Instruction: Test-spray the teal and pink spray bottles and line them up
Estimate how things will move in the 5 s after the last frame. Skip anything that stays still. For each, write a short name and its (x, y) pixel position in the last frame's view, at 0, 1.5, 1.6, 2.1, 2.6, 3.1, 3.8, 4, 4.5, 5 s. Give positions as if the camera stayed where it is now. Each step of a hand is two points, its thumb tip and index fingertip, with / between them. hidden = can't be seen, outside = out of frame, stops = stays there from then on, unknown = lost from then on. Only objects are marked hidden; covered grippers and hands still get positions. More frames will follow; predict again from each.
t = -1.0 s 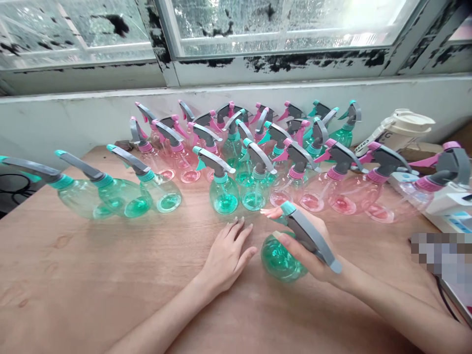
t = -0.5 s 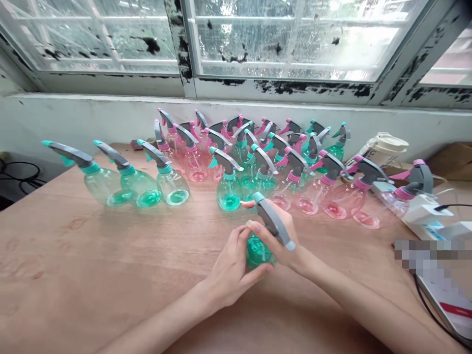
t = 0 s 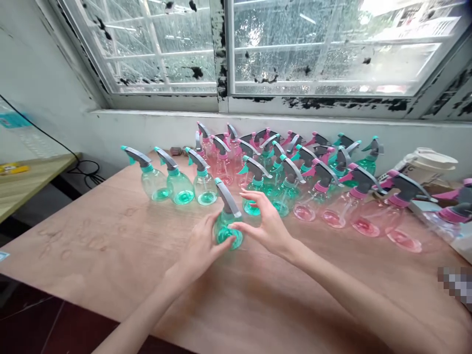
teal spray bottle: (229, 221) (228, 185) stops
teal spray bottle: (255, 189) (256, 202) (256, 207) (285, 240) (321, 262) (309, 233) (310, 228) stops
left hand: (233, 234)/(226, 211) (245, 223)/(241, 208) (249, 228)/(243, 206) (291, 273)/(281, 226) (320, 304)/(316, 244) (269, 238)/(271, 223) unknown
right hand: (231, 224)/(240, 196) (253, 209)/(263, 195) (255, 215)/(264, 201) (293, 259)/(295, 236) (314, 244)/(306, 220) (299, 213)/(294, 201) stops

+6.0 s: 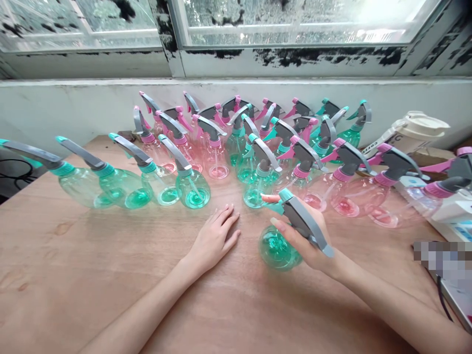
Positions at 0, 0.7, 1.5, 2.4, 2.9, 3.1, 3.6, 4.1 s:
right hand: (275, 223)/(267, 202) (278, 223)/(275, 222) (276, 226)/(268, 207) (277, 225)/(268, 208) (277, 227)/(269, 211) (277, 227)/(269, 212) (276, 232)/(266, 209) (278, 231)/(267, 209)

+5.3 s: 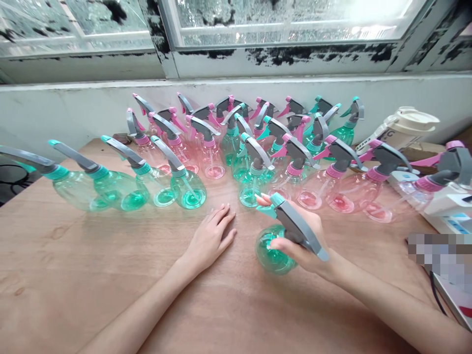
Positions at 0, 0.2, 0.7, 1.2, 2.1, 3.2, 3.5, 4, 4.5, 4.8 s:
teal spray bottle: (282, 242) (282, 244) (261, 234) (218, 196) (218, 183) stops
pale teal spray bottle: (253, 178) (253, 178) (253, 178) (253, 178) (253, 178) (290, 273) (283, 266) (276, 250) (280, 256) (279, 254)
left hand: (234, 230)/(235, 215) (234, 230)/(235, 215) (219, 226)/(222, 219) (233, 254)/(236, 248) (242, 249)/(244, 231) (242, 245)/(244, 228) stops
right hand: (266, 243)/(261, 206) (265, 255)/(271, 205) (260, 249)/(263, 228) (207, 202)/(220, 182) (262, 186)/(268, 180) (276, 282)/(275, 212) (266, 255)/(261, 234) (266, 235)/(256, 225) (268, 243)/(258, 227) (268, 245)/(258, 220)

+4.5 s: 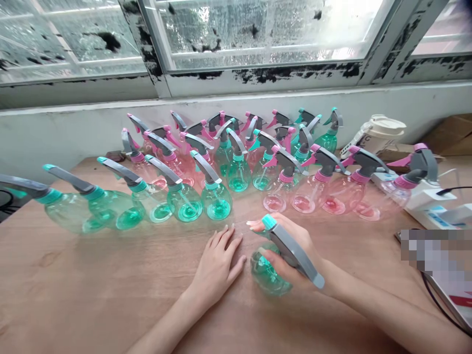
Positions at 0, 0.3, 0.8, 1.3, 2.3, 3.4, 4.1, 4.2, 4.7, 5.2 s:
right hand: (266, 251)/(255, 236) (266, 252)/(255, 229) (266, 246)/(266, 247) (265, 249)/(261, 218) (266, 252)/(266, 251) (265, 257)/(256, 234) (264, 259)/(258, 230) (264, 257)/(260, 226) (265, 245)/(257, 221) (267, 245)/(265, 241)

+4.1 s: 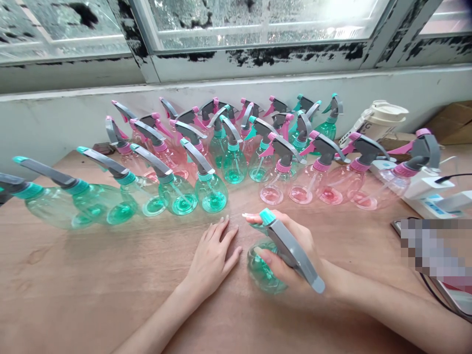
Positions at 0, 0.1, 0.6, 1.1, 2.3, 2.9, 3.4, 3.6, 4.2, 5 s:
pale teal spray bottle: (276, 260) (275, 257) (276, 249) (278, 251) (264, 234) (243, 187) (243, 180) stops
pink spray bottle: (276, 178) (276, 178) (276, 178) (276, 178) (276, 178) (276, 178) (276, 178) (276, 178) (278, 181) (321, 240)
right hand: (260, 252)/(253, 222) (260, 250)/(255, 218) (261, 238)/(252, 213) (263, 238)/(261, 234) (266, 248)/(271, 225) (240, 191)/(255, 176) (245, 190)/(257, 170) (275, 186)/(279, 184) (269, 184)/(286, 174) (307, 224)/(292, 203)

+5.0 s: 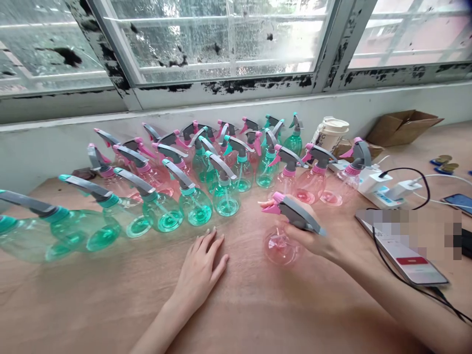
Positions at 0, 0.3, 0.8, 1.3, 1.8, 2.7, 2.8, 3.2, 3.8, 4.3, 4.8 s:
pink spray bottle: (286, 235) (284, 226) (279, 215) stops
left hand: (225, 255)/(224, 239) (226, 254)/(226, 240) (251, 255)/(253, 235) stops
right hand: (278, 224)/(264, 207) (282, 217)/(262, 200) (272, 210)/(259, 195) (268, 203)/(278, 208) (271, 206)/(262, 194) (268, 203)/(272, 207) (268, 205)/(267, 205) (272, 206)/(261, 190) (271, 207)/(261, 194) (268, 204)/(270, 205) (271, 207)/(263, 188)

